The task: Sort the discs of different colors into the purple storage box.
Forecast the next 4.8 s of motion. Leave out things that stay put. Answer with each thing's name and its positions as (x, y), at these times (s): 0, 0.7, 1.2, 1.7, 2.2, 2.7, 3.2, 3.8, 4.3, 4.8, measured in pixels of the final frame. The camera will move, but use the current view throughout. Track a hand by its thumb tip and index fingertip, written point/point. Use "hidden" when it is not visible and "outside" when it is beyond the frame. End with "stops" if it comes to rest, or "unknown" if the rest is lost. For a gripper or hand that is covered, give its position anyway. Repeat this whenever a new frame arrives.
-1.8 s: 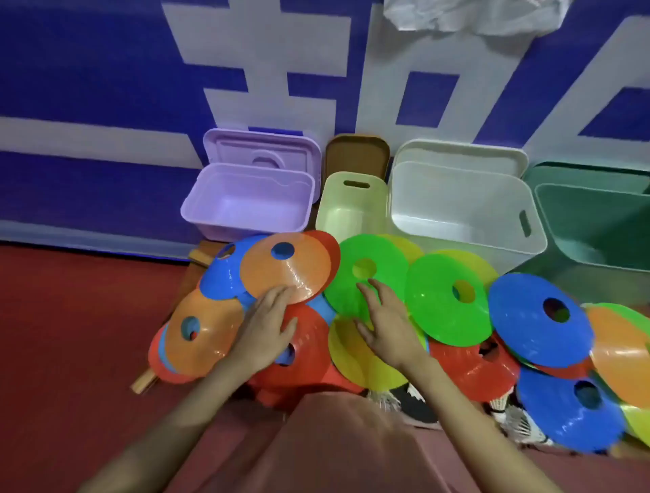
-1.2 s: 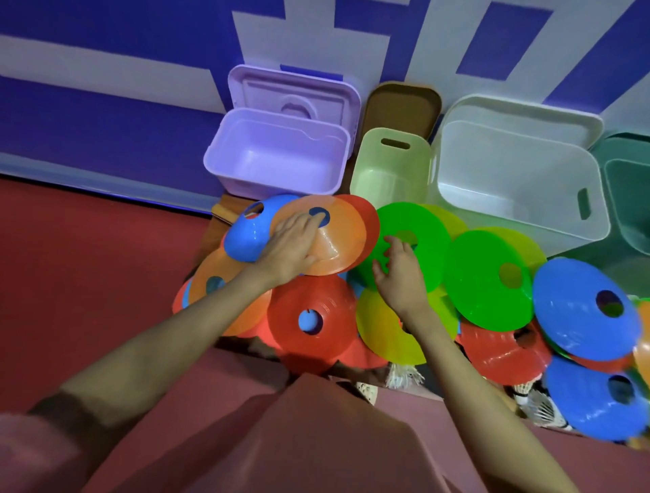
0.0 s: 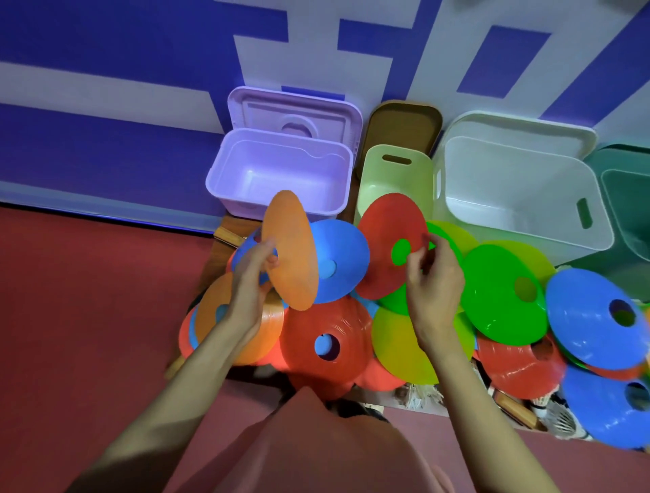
orange cone disc: (289, 250) (313, 267) hidden hidden hidden hidden hidden hidden hidden hidden
red cone disc: (391, 246) (328, 255) (276, 273) (264, 275) (282, 283) hidden hidden hidden hidden hidden
blue cone disc: (332, 260) (334, 256) (335, 254) (364, 239) (298, 282) (263, 329) (254, 371) (232, 345) (229, 304) hidden
red cone disc: (326, 342) (326, 342) (326, 342) (326, 342) (326, 342) (331, 341) (331, 338) (347, 286) (252, 296) (203, 285)
blue cone disc: (249, 254) (249, 254) (249, 254) (249, 254) (249, 254) (249, 254) (249, 254) (249, 254) (249, 254) (284, 246)
left hand: (275, 241)/(282, 251) (263, 233)/(294, 233) (218, 261)/(246, 254) (213, 262)/(240, 257) (237, 268)/(266, 260) (207, 327)/(227, 308) (189, 381)/(211, 358) (173, 351)/(198, 327) (177, 299)/(205, 290) (123, 281)/(158, 274)
right hand: (422, 247)/(427, 234) (386, 258)/(382, 248) (355, 261)/(375, 257) (405, 249)/(411, 235) (355, 276)/(346, 265) (341, 364)/(329, 347) (320, 384)/(326, 333) (367, 319)/(359, 290) (292, 277)/(296, 307) (260, 260)/(257, 231)

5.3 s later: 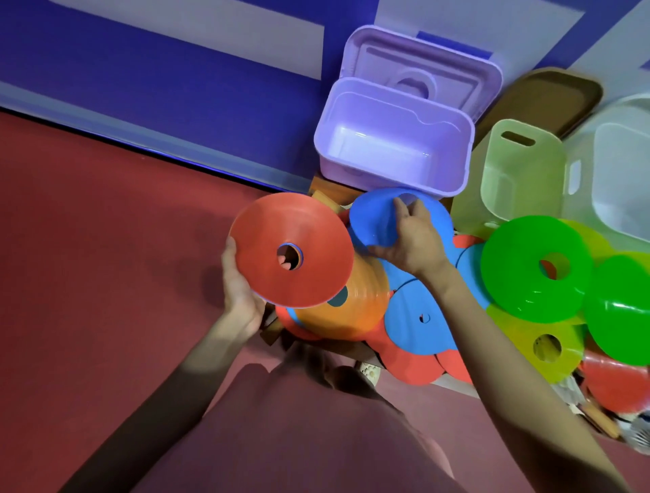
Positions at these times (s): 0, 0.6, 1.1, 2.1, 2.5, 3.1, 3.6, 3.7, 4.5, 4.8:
blue cone disc: (396, 224) (340, 236) (288, 257) (272, 245) (304, 223) (368, 167) hidden hidden hidden hidden
orange cone disc: (341, 300) (341, 300) (341, 300) (391, 248) (389, 214) (378, 162) (394, 132) (391, 136) (387, 148) (387, 148)
left hand: (237, 237)/(266, 233) (255, 225)/(289, 223) (229, 249)/(255, 237) (211, 249)/(238, 232) (280, 201)/(300, 197) (339, 141)/(351, 160) (359, 125)/(360, 130) (352, 131)/(356, 130) (389, 138)/(391, 125) (436, 183)/(445, 176)
right hand: (370, 247)/(398, 201) (386, 203)/(374, 227) (360, 243)/(360, 238) (372, 287)/(399, 228) (439, 198)/(410, 195) (428, 159)/(430, 159) (434, 133)/(439, 139) (432, 143)/(435, 145) (445, 179)/(449, 164) (531, 260)/(537, 244)

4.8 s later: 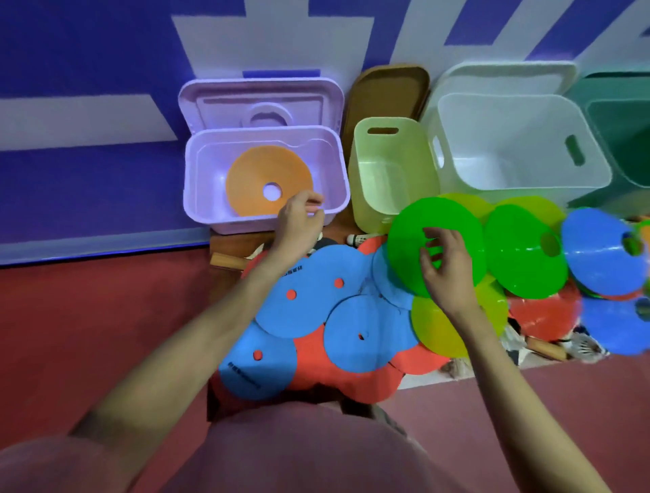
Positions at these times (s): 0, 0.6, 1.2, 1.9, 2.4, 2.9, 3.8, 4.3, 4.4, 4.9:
green cone disc: (436, 244) (433, 244) (449, 235) (382, 253) hidden hidden hidden hidden hidden hidden
green cone disc: (525, 251) (520, 248) (525, 232) (444, 247) (385, 279) (380, 276) (381, 275) hidden hidden hidden
yellow cone disc: (471, 210) (471, 210) (471, 210) (471, 210) (471, 210) (446, 236) (387, 283) (367, 288) (365, 287) (358, 282)
yellow cone disc: (457, 317) (457, 317) (457, 317) (457, 317) (457, 317) (457, 317) (457, 317) (462, 310) (462, 309) (479, 290)
left hand: (314, 211)/(322, 201) (460, 284)/(456, 250) (497, 293)/(453, 223) (373, 249)/(403, 237) (350, 275)/(377, 266) (338, 274)/(371, 266) (352, 272)/(384, 266) (326, 284)/(347, 271) (324, 283)/(344, 270) (316, 278)/(345, 266)
right hand: (425, 250)/(423, 233) (539, 278)/(548, 248) (524, 279)/(579, 226) (542, 250)/(516, 250) (449, 276)/(452, 272) (495, 265)/(505, 270) (456, 287)/(454, 270) (463, 324)/(470, 315) (455, 331)/(463, 321) (460, 323)/(509, 314)

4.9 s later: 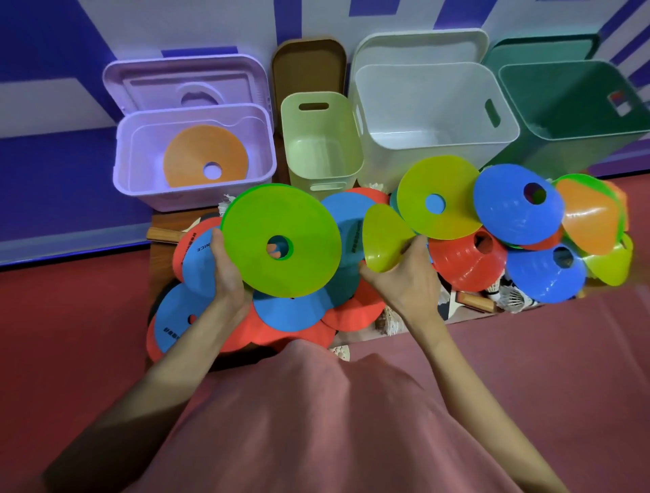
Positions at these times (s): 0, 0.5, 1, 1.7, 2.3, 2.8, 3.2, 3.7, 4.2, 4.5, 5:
yellow cone disc: (282, 242) (299, 237) hidden hidden hidden hidden hidden hidden hidden hidden hidden
yellow cone disc: (388, 239) (344, 239) (362, 248) (401, 227) (377, 224) (379, 218) hidden hidden hidden hidden hidden
blue cone disc: (518, 204) (518, 204) (518, 204) (517, 203) (459, 193) (384, 224) (390, 222) (371, 218) (363, 234) hidden hidden
yellow cone disc: (439, 197) (439, 197) (439, 197) (439, 197) (439, 197) (439, 197) (439, 197) (440, 197) (385, 216) (366, 239) (360, 235)
left hand: (221, 230)/(254, 221) (254, 219)/(285, 217) (317, 220)/(343, 226) (351, 202)/(380, 202) (332, 199)/(349, 201) (335, 202)/(366, 204) (351, 199)/(369, 205) (329, 197)/(356, 197) (332, 205)/(351, 205) (337, 214)/(358, 213) (328, 210)/(349, 209)
right hand: (358, 264)/(404, 252) (392, 224)/(380, 226) (409, 223)/(409, 219) (500, 212)/(501, 196) (477, 216)/(485, 184) (442, 218)/(442, 208) (464, 211)/(479, 200) (490, 210)/(495, 208) (447, 224)/(454, 219) (424, 237)/(424, 225) (460, 256)/(475, 228)

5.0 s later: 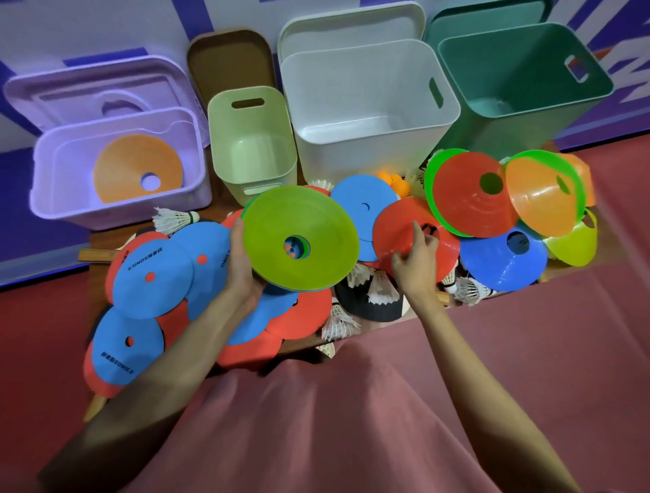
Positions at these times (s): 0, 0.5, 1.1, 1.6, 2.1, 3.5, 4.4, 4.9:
yellow cone disc: (301, 238) (281, 227) (214, 222) hidden hidden hidden hidden hidden
red cone disc: (414, 240) (366, 196) (215, 219) (147, 177) (120, 156) (151, 166) stops
red cone disc: (474, 194) (474, 194) (474, 194) (474, 194) (474, 194) (464, 193) (473, 180) (459, 203)
left hand: (244, 219)/(273, 214) (221, 209)/(251, 210) (142, 218)/(179, 214) (65, 182)/(109, 177) (79, 177)/(79, 169) (383, 204)/(385, 185) (424, 202)/(417, 192) (445, 183)/(459, 184)
right hand: (401, 253)/(416, 221) (335, 229)/(384, 178) (268, 182)/(272, 210) (192, 153)/(200, 153) (162, 151)/(168, 147) (480, 207)/(493, 184) (519, 182)/(523, 160) (553, 190)/(517, 195)

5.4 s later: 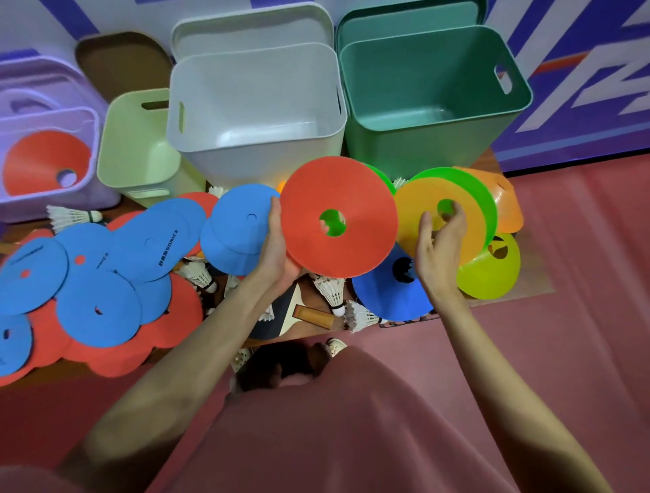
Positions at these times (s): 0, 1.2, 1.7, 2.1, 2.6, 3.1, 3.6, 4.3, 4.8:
red cone disc: (338, 217) (314, 230) hidden hidden hidden hidden hidden hidden hidden
orange cone disc: (440, 221) (337, 228) (310, 233) (304, 225) (285, 220) (271, 223) hidden hidden hidden
green cone disc: (376, 183) (376, 183) (376, 183) (376, 183) (352, 200) (293, 235) (201, 329) (225, 283) (210, 279)
blue cone disc: (394, 286) (394, 286) (394, 286) (394, 286) (394, 286) (394, 286) (394, 286) (397, 273) (358, 233)
left hand: (279, 198)/(317, 200) (258, 213)/(291, 213) (245, 219)/(278, 219) (235, 214)/(271, 213) (218, 215)/(257, 208) (196, 218)/(239, 216) (241, 238)/(275, 234) (225, 233)/(260, 229) (209, 231)/(243, 228)
right hand: (424, 212)/(445, 203) (387, 214)/(380, 221) (380, 216)/(393, 200) (381, 196)/(401, 176) (403, 180)/(406, 177) (406, 198)/(413, 190) (355, 236)/(354, 220) (378, 286)/(391, 260) (368, 227)/(367, 217)

